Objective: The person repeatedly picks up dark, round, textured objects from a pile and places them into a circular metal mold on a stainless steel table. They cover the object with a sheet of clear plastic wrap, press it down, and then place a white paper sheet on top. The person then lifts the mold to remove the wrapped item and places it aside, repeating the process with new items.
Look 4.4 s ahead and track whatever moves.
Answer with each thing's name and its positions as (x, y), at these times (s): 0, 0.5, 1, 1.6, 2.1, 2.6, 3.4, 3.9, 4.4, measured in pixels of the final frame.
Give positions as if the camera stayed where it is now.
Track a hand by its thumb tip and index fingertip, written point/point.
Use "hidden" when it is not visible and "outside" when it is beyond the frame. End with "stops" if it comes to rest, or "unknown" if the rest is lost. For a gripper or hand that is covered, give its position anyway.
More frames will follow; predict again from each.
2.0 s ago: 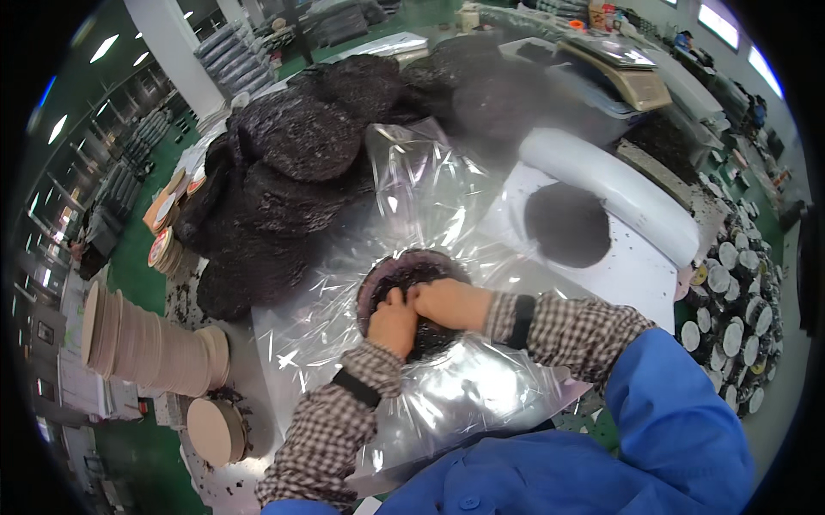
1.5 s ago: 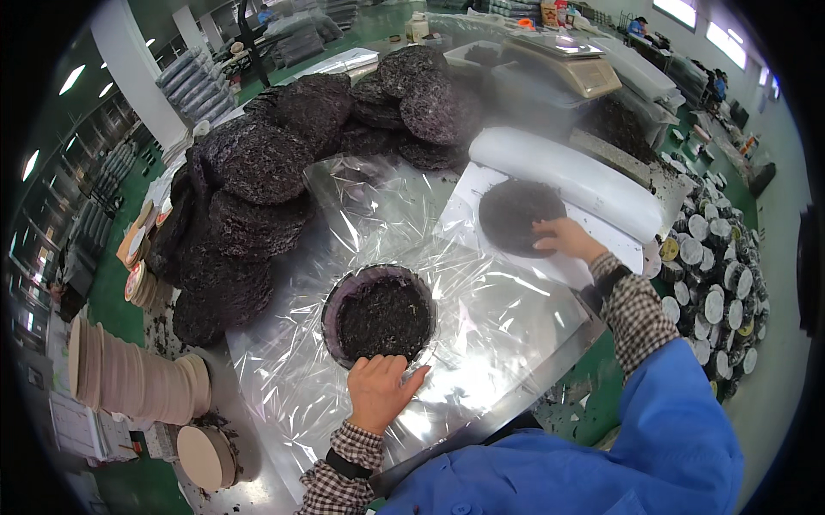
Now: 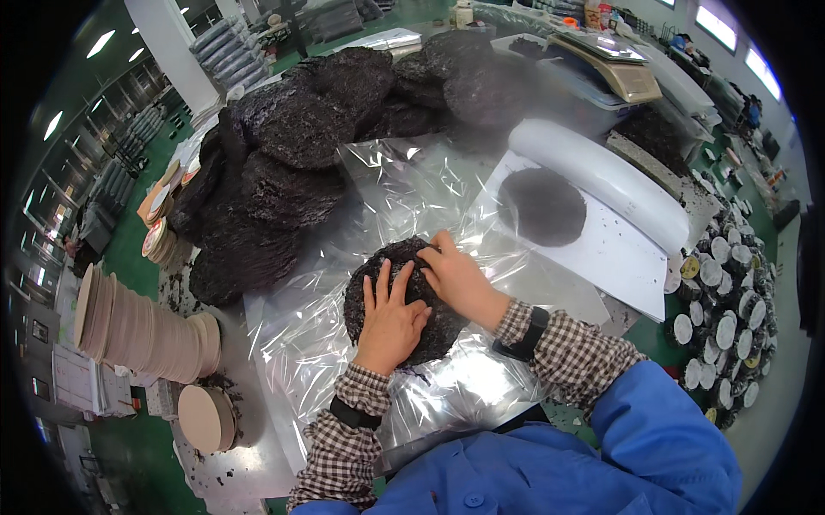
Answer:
dark round seaweed cake: (405, 301) (407, 294) (399, 294) (417, 300) (424, 303) (431, 306) (425, 305) stops
clear plastic wrap sheet: (410, 303) (410, 303) (404, 294) (394, 285) (417, 275) (398, 258) (425, 302) stops
white label backing sheets: (602, 178) (602, 178) (602, 178) (602, 178) (602, 178) (602, 178) (602, 178) (608, 173) (595, 161)
left hand: (428, 311)/(419, 312) (435, 307)/(419, 270) (429, 319)/(428, 280) (413, 355)/(392, 325) (418, 358)/(425, 349) (453, 333)/(442, 267) (431, 308)/(441, 272) (447, 315)/(448, 287) (440, 315)/(442, 286)
right hand: (428, 276)/(423, 255) (435, 316)/(441, 302) (426, 347)/(411, 275) (425, 343)/(448, 335) (418, 319)/(417, 281) (449, 271)/(441, 242) (490, 317)/(476, 291) (649, 219)/(676, 202) (618, 194)/(623, 176)

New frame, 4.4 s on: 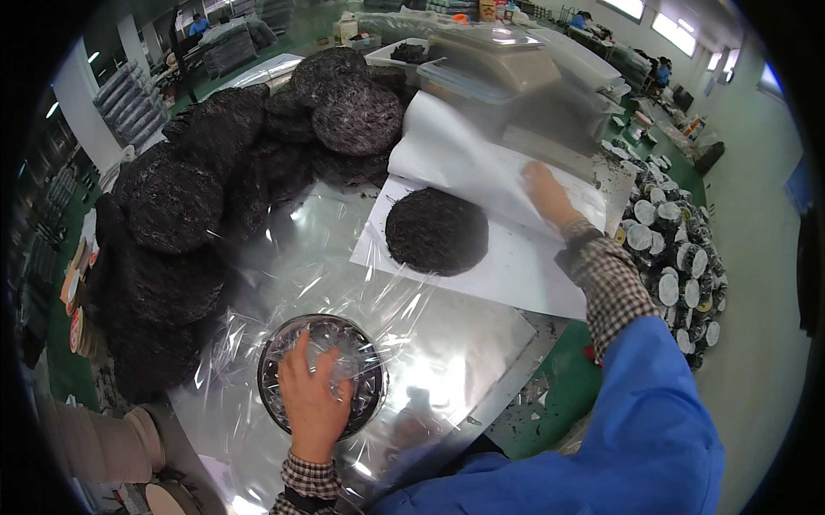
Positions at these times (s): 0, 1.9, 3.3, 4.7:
round metal ring mold: (322, 377) (341, 367) (329, 375) (329, 375)
white label backing sheets: (490, 167) (521, 184) stops
stack of dark seaweed cakes: hidden (137, 374) (142, 350) (117, 363)
left hand: (341, 381)/(333, 354) (288, 391)/(282, 355) (128, 338)/(135, 367) (168, 279)/(141, 224)
right hand: (521, 196)/(525, 174) (336, 316)/(331, 297) (220, 302)/(191, 226) (313, 126)/(316, 86)

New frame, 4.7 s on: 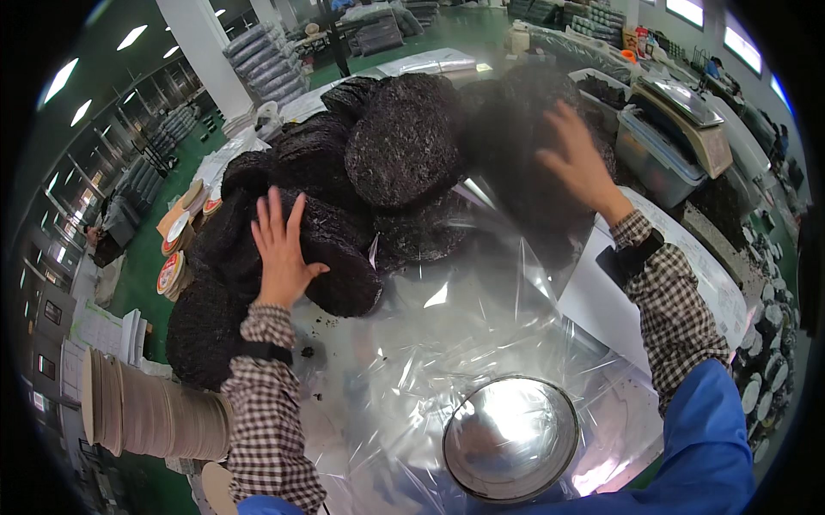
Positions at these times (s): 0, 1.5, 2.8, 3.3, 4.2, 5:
round metal ring mold: (511, 438) (511, 438) (689, 302) (439, 417) stops
left hand: (326, 267)/(309, 199) (356, 362)/(350, 327) (518, 492)/(521, 463) (554, 447)/(548, 424) (566, 447)/(570, 434) (551, 479)/(570, 449)
right hand: (550, 159)/(558, 114) (653, 153)/(673, 162) (676, 316)/(682, 306) (612, 449)/(616, 438) (590, 352)/(582, 326) (630, 335)/(627, 312)

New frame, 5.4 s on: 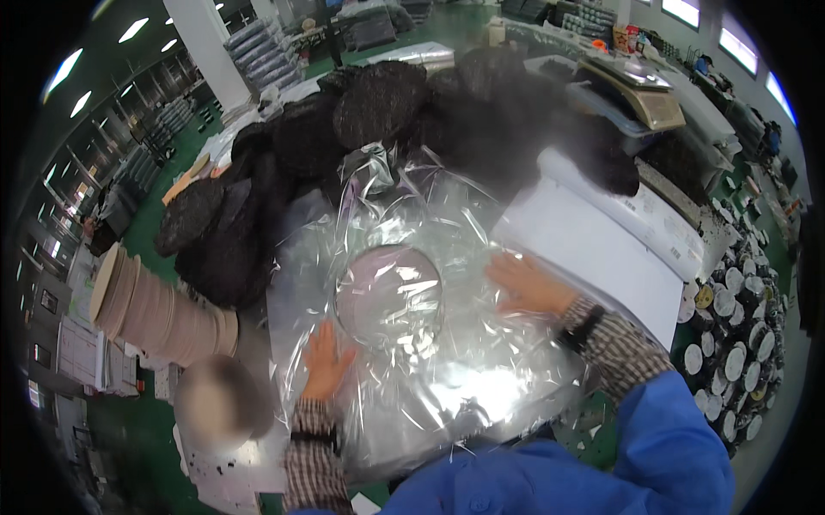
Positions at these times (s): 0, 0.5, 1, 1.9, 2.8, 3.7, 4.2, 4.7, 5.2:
round metal ring mold: (388, 300) (388, 300) (388, 300) (403, 310) stops
dark round seaweed cake: hidden hidden (391, 289) (401, 320) (409, 330) hidden hidden hidden hidden
dark round seaweed cake: hidden hidden hidden hidden (583, 139) (398, 306) (402, 305) (414, 304) (403, 304)
left hand: (353, 360)/(323, 326) (240, 405)/(218, 393) (383, 333)/(352, 286) (371, 265)/(361, 270) (372, 267)/(356, 245) (392, 291)/(385, 246) (425, 314)/(415, 287) (445, 331)/(433, 277) (357, 325)/(372, 303)
right hand: (507, 290)/(501, 255) (531, 165)/(529, 154) (422, 324)/(392, 276) (433, 350)/(407, 318) (572, 136)/(580, 130) (423, 270)/(409, 258) (437, 325)/(430, 301) (521, 225)/(511, 221) (533, 324)/(523, 288)

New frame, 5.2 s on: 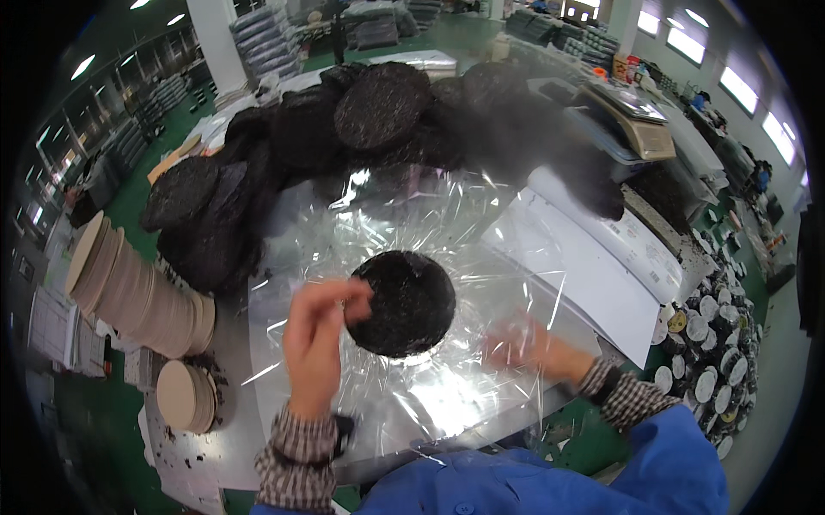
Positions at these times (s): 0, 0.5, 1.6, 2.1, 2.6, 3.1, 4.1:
clear plastic wrap sheet: (412, 315) (369, 301) (423, 318) (407, 333) (384, 324) (406, 252) (391, 273)
dark round seaweed cake: (400, 303) (406, 314) (420, 320) (422, 322) (433, 310) stops
left hand: (352, 321)/(368, 299) (385, 383)/(365, 359) (421, 350)/(416, 317) (428, 352)/(421, 306) (375, 305)/(328, 274) (407, 316)/(393, 310) (355, 331)/(333, 310)
right hand: (515, 333)/(507, 297) (398, 353)/(433, 351) (441, 352)/(429, 304) (451, 308)/(437, 303) (437, 320)/(426, 290) (458, 291)/(468, 244) (459, 268)/(461, 253)

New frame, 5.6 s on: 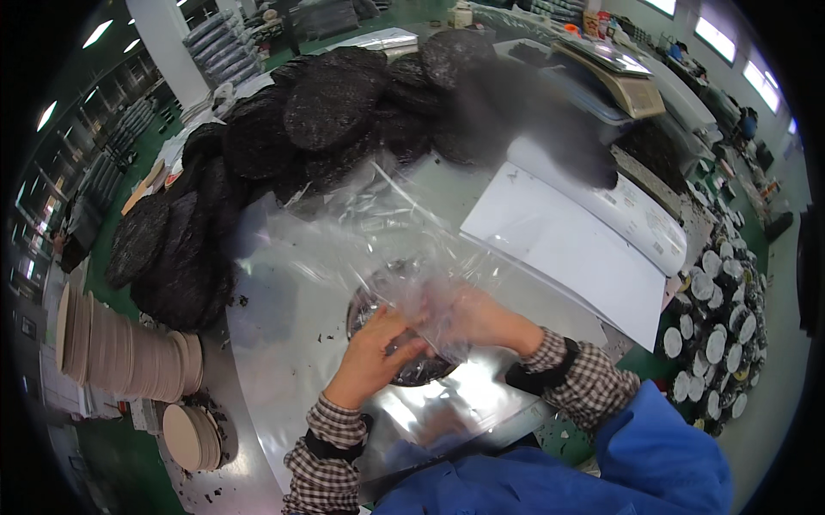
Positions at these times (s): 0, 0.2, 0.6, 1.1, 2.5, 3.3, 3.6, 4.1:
round metal ring mold: (406, 328) (406, 328) (406, 328) (406, 328) (406, 328) (411, 306) (432, 348) (413, 303)
clear plastic wrap sheet: (393, 277) (400, 307) (397, 324) (414, 313) (418, 350) (414, 333) (413, 326) hidden
dark round seaweed cake: (406, 324) (411, 323) (409, 326) (423, 314) (421, 353) (413, 346) (410, 344) hidden
round white printed label: hidden hidden hidden hidden (415, 304) (412, 306) (461, 338) hidden
left hand: (419, 343)/(413, 310) (442, 353)/(443, 325) (416, 351)/(380, 310) (424, 338)/(423, 299) (416, 325)/(401, 282) (436, 338)/(420, 277) (364, 346)/(384, 329) (526, 404)/(520, 380)
right hand: (422, 352)/(407, 304) (440, 337)/(435, 276) (429, 357)/(423, 335) (423, 353)/(425, 338) (417, 319)/(398, 284) (435, 266)/(438, 248) (452, 294)/(440, 262) (569, 273)/(566, 226)

